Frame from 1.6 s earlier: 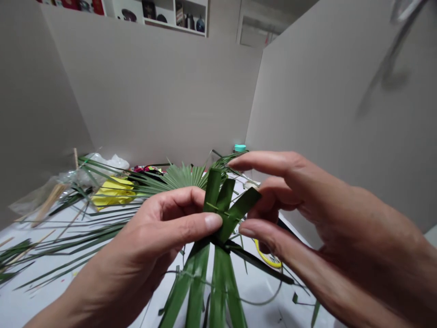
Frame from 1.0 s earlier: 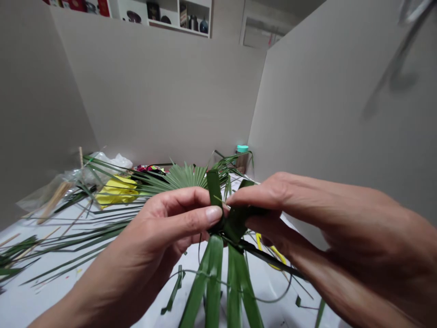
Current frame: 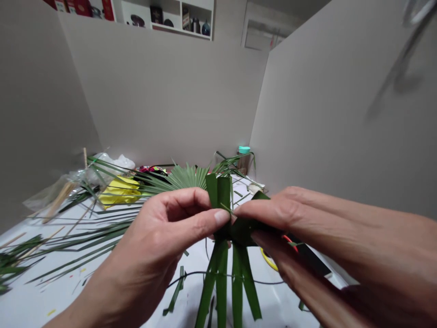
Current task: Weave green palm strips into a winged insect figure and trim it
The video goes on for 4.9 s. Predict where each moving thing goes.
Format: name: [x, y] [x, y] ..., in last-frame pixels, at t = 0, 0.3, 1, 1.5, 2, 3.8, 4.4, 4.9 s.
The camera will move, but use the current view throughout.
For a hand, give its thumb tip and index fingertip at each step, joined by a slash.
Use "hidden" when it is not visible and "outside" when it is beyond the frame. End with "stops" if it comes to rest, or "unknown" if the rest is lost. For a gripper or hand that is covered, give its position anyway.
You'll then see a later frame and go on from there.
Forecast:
woven green palm-leaf insect: [230, 236] [234, 233] [238, 229] [240, 227] [241, 227] [248, 247] [251, 251] [250, 251]
left hand: [239, 219]/[228, 218] [234, 222]/[243, 198] [238, 191]/[236, 189] [233, 165]/[231, 162] [222, 160]/[221, 156] [237, 187]/[242, 182] [239, 205]/[238, 191] [251, 193]/[242, 188]
right hand: [265, 230]/[236, 218] [273, 237]/[269, 251] [274, 230]/[271, 250] [281, 228]/[270, 245] [281, 233]/[298, 266] unknown

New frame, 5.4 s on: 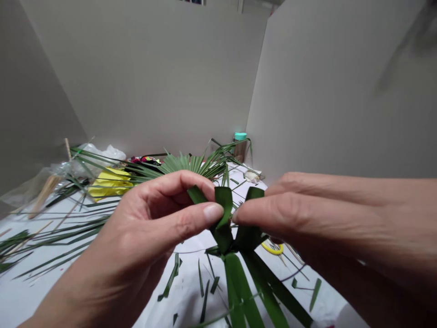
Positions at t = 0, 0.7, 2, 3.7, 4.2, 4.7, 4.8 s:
woven green palm-leaf insect: [234, 250] [234, 253] [218, 251] [222, 233] [231, 237] [234, 235] [235, 235]
left hand: [232, 205]/[221, 196] [232, 205]/[221, 200] [204, 201]/[204, 177] [237, 207]/[217, 199] [235, 209]/[224, 197] [225, 167]/[223, 153] [228, 187]/[221, 168]

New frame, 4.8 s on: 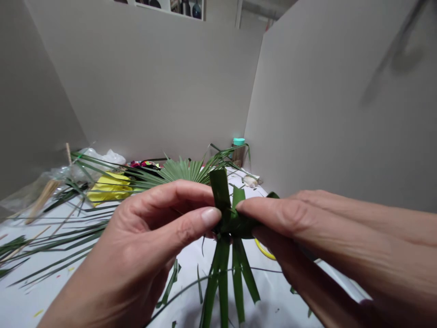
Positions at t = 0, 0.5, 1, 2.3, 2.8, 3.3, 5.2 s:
woven green palm-leaf insect: [231, 234] [233, 229] [234, 231] [240, 240] [236, 237] [238, 236] [240, 235]
left hand: [225, 190]/[219, 173] [223, 214]/[222, 196] [228, 181]/[226, 172] [245, 166]/[236, 168] [236, 211]/[228, 209] [241, 206]/[228, 201] [228, 180]/[227, 167]
right hand: [268, 241]/[235, 213] [279, 252]/[285, 273] [274, 225]/[276, 278] [271, 235]/[243, 253] [281, 231]/[244, 246] [281, 227]/[288, 296] unknown

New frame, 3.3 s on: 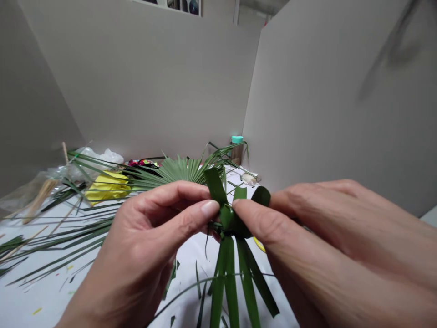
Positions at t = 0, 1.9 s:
left hand: [236, 203]/[223, 199] [223, 177]/[222, 164]

